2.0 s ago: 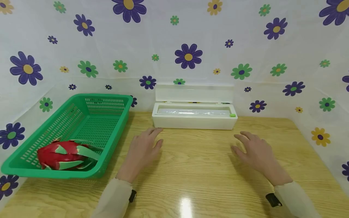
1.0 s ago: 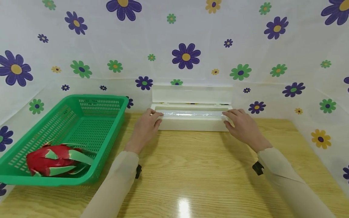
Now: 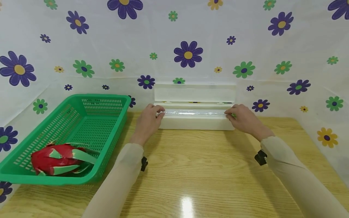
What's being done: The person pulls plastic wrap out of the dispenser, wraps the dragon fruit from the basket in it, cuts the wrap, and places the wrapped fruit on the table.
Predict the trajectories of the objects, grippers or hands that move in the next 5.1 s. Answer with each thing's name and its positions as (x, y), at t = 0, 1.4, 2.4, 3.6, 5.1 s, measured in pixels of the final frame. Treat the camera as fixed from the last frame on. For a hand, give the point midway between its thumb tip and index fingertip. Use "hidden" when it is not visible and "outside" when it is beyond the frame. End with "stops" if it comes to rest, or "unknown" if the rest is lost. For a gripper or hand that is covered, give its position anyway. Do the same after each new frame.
left hand: (160, 112) (159, 107) (157, 106) (155, 102) (154, 98)
right hand: (217, 116) (216, 108) (221, 110) (224, 105) (226, 102)

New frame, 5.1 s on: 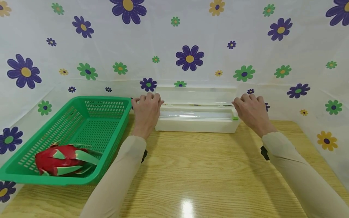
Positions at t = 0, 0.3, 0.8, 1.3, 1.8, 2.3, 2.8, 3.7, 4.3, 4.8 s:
clear plastic wrap sheet: (197, 110) (198, 109) (197, 107) (197, 106) (197, 106) (197, 105) (197, 105) (197, 103) stops
left hand: (156, 101) (156, 99) (156, 97) (155, 96) (155, 97) (155, 96) (155, 95) (155, 91) (155, 89) (155, 86)
right hand: (226, 104) (226, 103) (227, 101) (228, 100) (227, 99) (228, 98) (228, 96) (227, 93) (227, 91) (227, 89)

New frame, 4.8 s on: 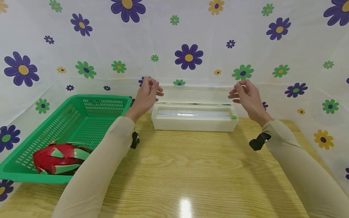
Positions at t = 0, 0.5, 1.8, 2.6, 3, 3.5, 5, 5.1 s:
left hand: (154, 85) (153, 84) (152, 80) (152, 78) (152, 76) (151, 75) (151, 72) (151, 72)
right hand: (226, 88) (227, 86) (228, 82) (229, 80) (229, 79) (229, 77) (230, 74) (230, 74)

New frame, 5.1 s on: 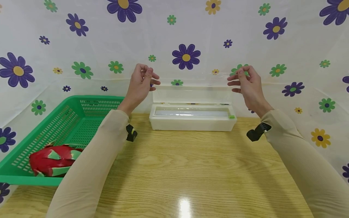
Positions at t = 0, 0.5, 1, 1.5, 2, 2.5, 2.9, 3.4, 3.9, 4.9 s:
left hand: (148, 72) (148, 71) (148, 71) (148, 71) (147, 70) (147, 70) (147, 70) (147, 69) (146, 68) (145, 66)
right hand: (228, 73) (227, 73) (228, 72) (228, 72) (228, 70) (229, 70) (229, 69) (230, 68) (230, 68) (231, 66)

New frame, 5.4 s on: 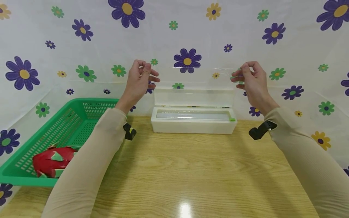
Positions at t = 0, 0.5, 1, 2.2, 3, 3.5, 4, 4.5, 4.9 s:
left hand: (148, 69) (147, 68) (147, 66) (146, 64) (145, 61) (145, 60) (145, 58) (145, 56) (144, 55)
right hand: (232, 69) (233, 68) (234, 66) (235, 64) (236, 62) (236, 61) (237, 59) stops

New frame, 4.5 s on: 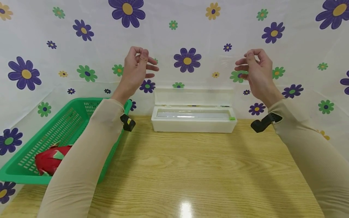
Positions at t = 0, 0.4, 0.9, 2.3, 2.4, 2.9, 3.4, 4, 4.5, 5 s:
clear plastic wrap sheet: (195, 85) (195, 84) (195, 83) (195, 82) (194, 82) (195, 80) (195, 79) (195, 78) stops
left hand: (145, 56) (145, 55) (144, 53) (142, 50) (141, 49) (142, 47) (140, 46) (141, 43) (140, 41) (139, 39)
right hand: (237, 57) (237, 56) (238, 54) (237, 49) (237, 49) (239, 47) (239, 45) (240, 43) (241, 41) (243, 39)

